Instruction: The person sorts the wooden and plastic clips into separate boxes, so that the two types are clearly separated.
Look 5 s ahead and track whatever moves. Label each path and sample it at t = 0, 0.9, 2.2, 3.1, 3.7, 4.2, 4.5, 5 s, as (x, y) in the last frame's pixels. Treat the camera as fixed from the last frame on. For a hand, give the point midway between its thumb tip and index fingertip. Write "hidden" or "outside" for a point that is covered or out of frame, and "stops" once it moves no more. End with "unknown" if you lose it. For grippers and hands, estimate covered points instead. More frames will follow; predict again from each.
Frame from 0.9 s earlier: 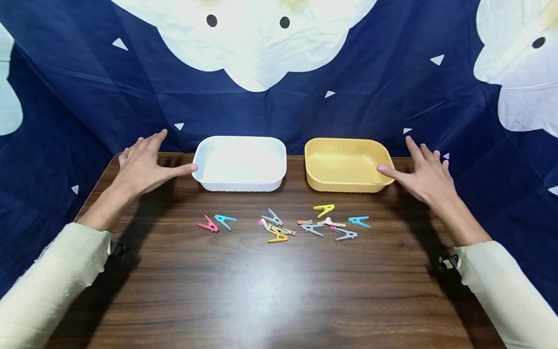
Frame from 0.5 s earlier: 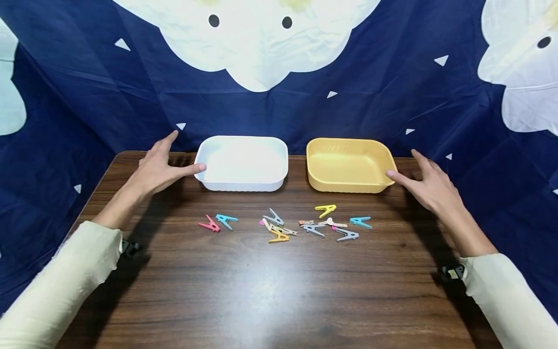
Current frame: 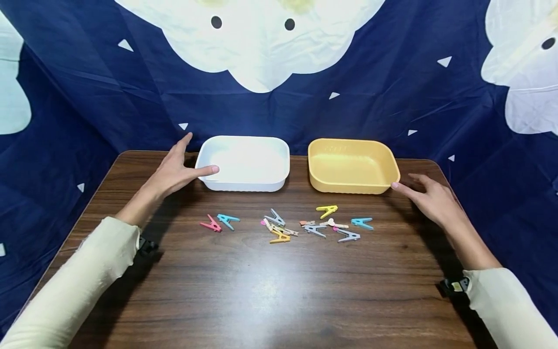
turquoise plastic clip: (361, 223) (361, 223) (361, 223) (358, 213) (351, 208) (348, 191) (347, 181) (342, 168)
left hand: (194, 148) (206, 156) (208, 157) unknown
right hand: (398, 178) (384, 200) (361, 221) (360, 212) (351, 207) (349, 190) (347, 180) (344, 167)

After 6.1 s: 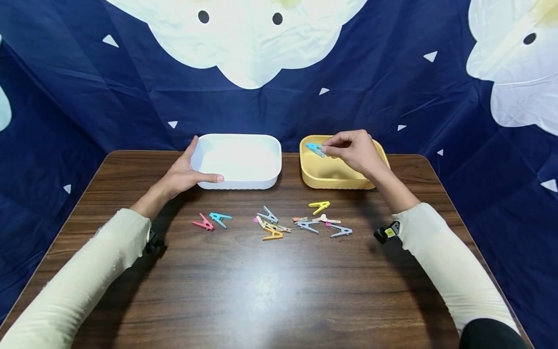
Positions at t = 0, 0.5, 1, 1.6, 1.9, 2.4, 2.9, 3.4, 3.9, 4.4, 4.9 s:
turquoise plastic clip: (316, 149) (302, 144) (292, 142) (275, 143) (267, 141) (255, 140) (242, 142) (233, 168) stops
right hand: (316, 148) (301, 143) (291, 141) (275, 141) (266, 140) (255, 139) (242, 141) (240, 142) (251, 142) (263, 146) (275, 153)

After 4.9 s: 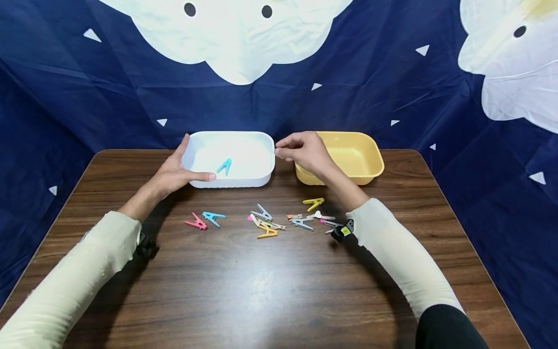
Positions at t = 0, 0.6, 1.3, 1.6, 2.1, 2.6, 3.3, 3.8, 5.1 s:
gray-blue plastic clip: (333, 228) (333, 228) (333, 228) (333, 228) (333, 228) (333, 228) (333, 228) (339, 228) (333, 209)
right hand: (267, 150) (288, 156) (303, 167) (308, 173) (318, 184) (328, 196) (338, 223) (337, 230) (332, 214)

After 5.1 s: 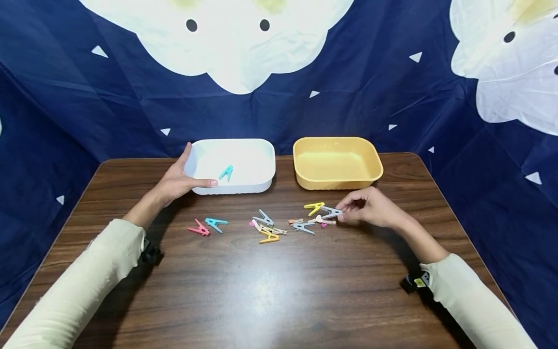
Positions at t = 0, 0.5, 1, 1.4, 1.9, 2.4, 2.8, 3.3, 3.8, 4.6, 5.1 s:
gray-blue plastic clip: (331, 212) (324, 194) (319, 177) (314, 166) (309, 153) (294, 147) (279, 146) (265, 144) (251, 145) (247, 140) (249, 166)
right hand: (332, 217) (324, 199) (319, 182) (315, 171) (308, 158) (294, 152) (278, 151) (263, 149) (249, 148) stops

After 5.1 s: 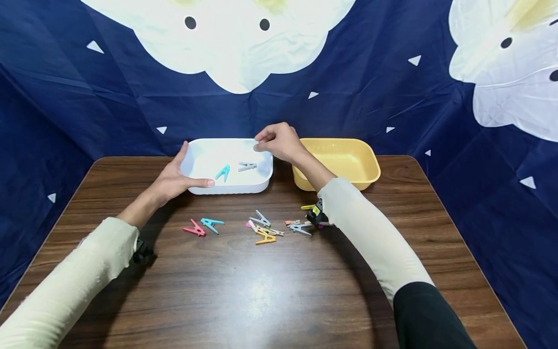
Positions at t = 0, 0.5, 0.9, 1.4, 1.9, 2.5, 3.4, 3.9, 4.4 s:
right hand: (247, 144) (257, 148) (266, 154) (276, 162) (288, 171) (302, 184) (315, 206) (312, 208) (313, 211)

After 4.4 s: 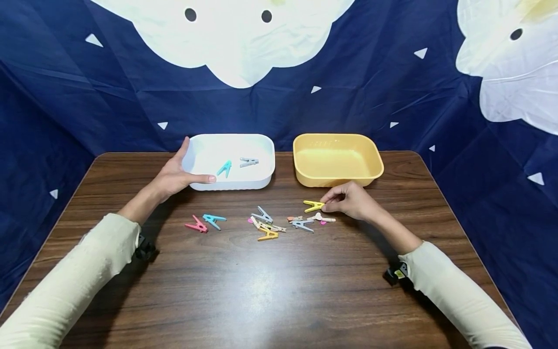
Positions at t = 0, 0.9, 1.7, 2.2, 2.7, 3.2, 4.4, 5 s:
bright yellow plastic clip: (315, 206) (307, 196) (302, 173) (294, 160) (282, 152) (271, 147) (247, 152) (248, 174)
right hand: (315, 208) (308, 199) (303, 175) (296, 162) (284, 155) (271, 150) (246, 154) (250, 156)

